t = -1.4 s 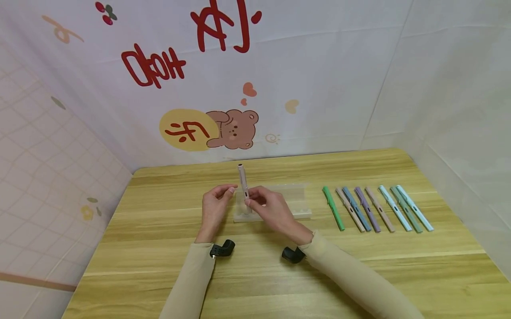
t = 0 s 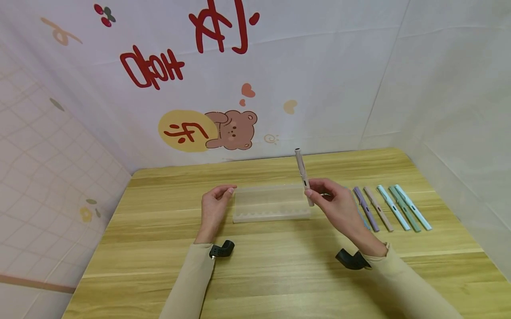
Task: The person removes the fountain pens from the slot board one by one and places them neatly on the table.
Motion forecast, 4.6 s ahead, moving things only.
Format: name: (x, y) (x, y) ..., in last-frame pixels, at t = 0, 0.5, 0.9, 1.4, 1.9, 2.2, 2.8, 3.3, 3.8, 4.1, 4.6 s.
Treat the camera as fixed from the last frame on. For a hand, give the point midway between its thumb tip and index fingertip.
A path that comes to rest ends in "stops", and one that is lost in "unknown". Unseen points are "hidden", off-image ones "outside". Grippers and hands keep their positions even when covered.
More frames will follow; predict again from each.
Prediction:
pale pink fountain pen: (305, 177) (332, 176) (354, 175) (383, 176) (401, 180) (407, 181) (416, 190) (423, 201) (421, 205) stops
right hand: (308, 188) (336, 187) (360, 185) (391, 187) (408, 190) (413, 193) (427, 199) (432, 207) stops

